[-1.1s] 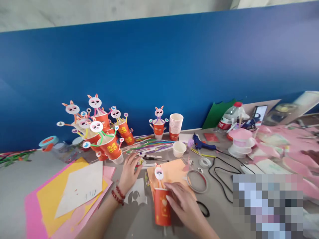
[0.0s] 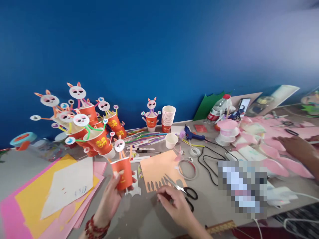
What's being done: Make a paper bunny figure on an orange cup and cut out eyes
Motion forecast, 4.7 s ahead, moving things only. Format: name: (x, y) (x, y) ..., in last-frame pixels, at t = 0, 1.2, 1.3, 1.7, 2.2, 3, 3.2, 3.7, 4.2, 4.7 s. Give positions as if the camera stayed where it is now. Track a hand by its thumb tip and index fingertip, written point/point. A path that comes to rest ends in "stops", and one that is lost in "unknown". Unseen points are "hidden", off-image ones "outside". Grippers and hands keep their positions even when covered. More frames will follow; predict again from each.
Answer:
orange bunny cup with heart print: (122, 173) (123, 177) (123, 177) (121, 177) (120, 178) (122, 178) (121, 178) (119, 178) stops
left hand: (120, 172)/(128, 171) (125, 177)/(124, 170) unknown
right hand: (158, 193)/(157, 196) (166, 181)/(163, 182) (165, 183)/(162, 183) (167, 184)/(163, 185) (171, 183)/(167, 182) (171, 182)/(167, 181) (171, 183)/(167, 181) (171, 182)/(167, 182) (174, 184)/(169, 185) (187, 176)/(185, 175)

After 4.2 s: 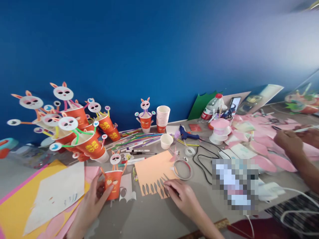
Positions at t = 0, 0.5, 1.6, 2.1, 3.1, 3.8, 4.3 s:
orange bunny cup with heart print: (113, 185) (110, 185) (112, 185) (112, 185) (112, 185) (109, 183) (105, 184)
left hand: (111, 185)/(105, 172) (105, 188)/(100, 177) (100, 193)/(99, 184) (102, 193)/(104, 183) (102, 192)/(98, 180) (107, 187)/(96, 174) (102, 188)/(98, 175)
right hand: (169, 186)/(164, 187) (182, 176)/(180, 175) (189, 159)/(185, 156) (189, 159)/(186, 158) (174, 167)/(171, 166) (163, 186)/(160, 190) (142, 189)/(139, 190)

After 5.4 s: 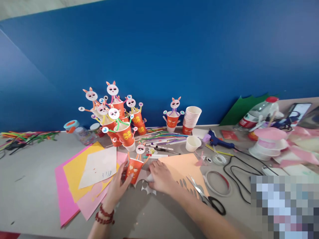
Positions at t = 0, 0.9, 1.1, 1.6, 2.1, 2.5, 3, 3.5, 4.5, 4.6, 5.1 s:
orange bunny cup with heart print: (134, 170) (138, 168) stops
white paper sheet with round cutouts: (148, 176) (177, 173) (180, 167) (173, 174) (153, 161) (156, 162) (171, 155) (193, 150) (194, 155) stops
left hand: (131, 173)/(128, 161) (134, 175)/(129, 162) (143, 176)/(145, 165) (162, 177)/(162, 163) (143, 165)/(142, 162) (145, 165)/(144, 163) (163, 172)/(164, 166) (177, 174)/(179, 174) (162, 175)/(164, 175) (162, 175)/(165, 176) (151, 190)/(153, 193)
right hand: (150, 183)/(149, 171) (188, 177)/(186, 166) (192, 172)/(191, 162) (185, 176)/(182, 165) (183, 181)/(180, 178) (175, 177)/(174, 169) (182, 161)/(182, 160) (202, 160)/(204, 158) (205, 165)/(206, 161) (204, 164)/(205, 161) (202, 164)/(204, 160)

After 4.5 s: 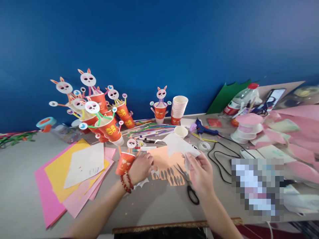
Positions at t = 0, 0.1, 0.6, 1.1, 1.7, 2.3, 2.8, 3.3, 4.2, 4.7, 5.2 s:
white paper sheet with round cutouts: (179, 145) (179, 145) (178, 145) (177, 147) (179, 147) (177, 148) (180, 148) (179, 148) (177, 148) stops
small white paper scrap: (143, 182) (143, 182) (143, 182) (143, 182) (143, 182) (143, 182) (143, 182) (143, 182) (135, 186) (134, 187) (113, 179)
left hand: (151, 167)/(153, 166) (151, 167)/(153, 167) (139, 182)/(141, 185) (140, 183)/(144, 178) (147, 163)/(147, 163) (141, 174)/(144, 171) (140, 172)/(141, 174) (140, 184)/(142, 179) (142, 183)/(143, 180) (141, 184)/(142, 185) (131, 172)/(128, 175)
right hand: (188, 154)/(190, 150) (187, 154)/(189, 150) (186, 154)/(189, 149) (185, 155)/(188, 150) (188, 156)/(189, 151) (186, 156)/(188, 151) (187, 156)/(189, 152) (186, 156)/(189, 151) (184, 157)/(186, 153) stops

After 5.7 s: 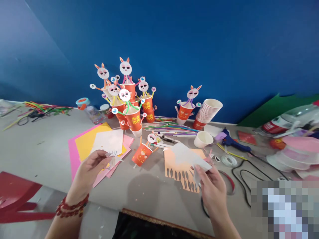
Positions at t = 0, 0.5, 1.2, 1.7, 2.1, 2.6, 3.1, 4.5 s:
white paper sheet with round cutouts: (188, 157) (182, 158) (171, 141) (161, 136) (154, 138) (154, 138) (153, 136) (154, 132)
small white paper scrap: (115, 160) (67, 175) (120, 147) (127, 137) hidden hidden hidden hidden
orange bunny cup with green arms: (134, 119) (134, 119) (134, 119) (134, 119) (133, 120) (132, 121) (132, 119) (137, 109)
left hand: (111, 157)/(107, 156) (65, 173)/(60, 173) (118, 143)/(118, 144) (126, 137)/(128, 133) (128, 140)/(133, 133) (130, 140)/(133, 132) (131, 139)/(134, 133) (132, 125)/(134, 127)
right hand: (197, 166)/(198, 161) (190, 166)/(191, 161) (182, 144)/(180, 140) (151, 120)/(150, 125) (145, 124)/(141, 121) (143, 124)/(140, 123) (142, 123)/(140, 122) (146, 115)/(144, 115)

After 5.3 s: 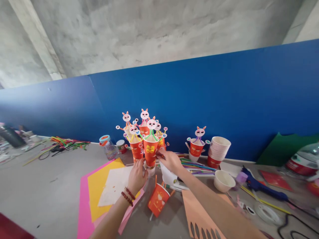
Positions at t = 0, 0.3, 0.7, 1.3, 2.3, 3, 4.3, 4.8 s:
white paper sheet with round cutouts: (168, 175) (168, 179) (168, 180) (168, 180) (197, 210) (179, 218) outside outside
left hand: (145, 169)/(146, 159) (150, 170)/(145, 157) (149, 170)/(145, 158) (150, 170)/(145, 159) (150, 171)/(143, 159) (176, 213)/(176, 214) (186, 227)/(193, 223) (186, 229)/(193, 225)
right hand: (159, 157)/(156, 156) (157, 159)/(154, 158) (157, 161)/(155, 160) (159, 161)/(155, 159) (187, 175)/(184, 175) (227, 221)/(220, 217) outside (267, 218)/(268, 207)

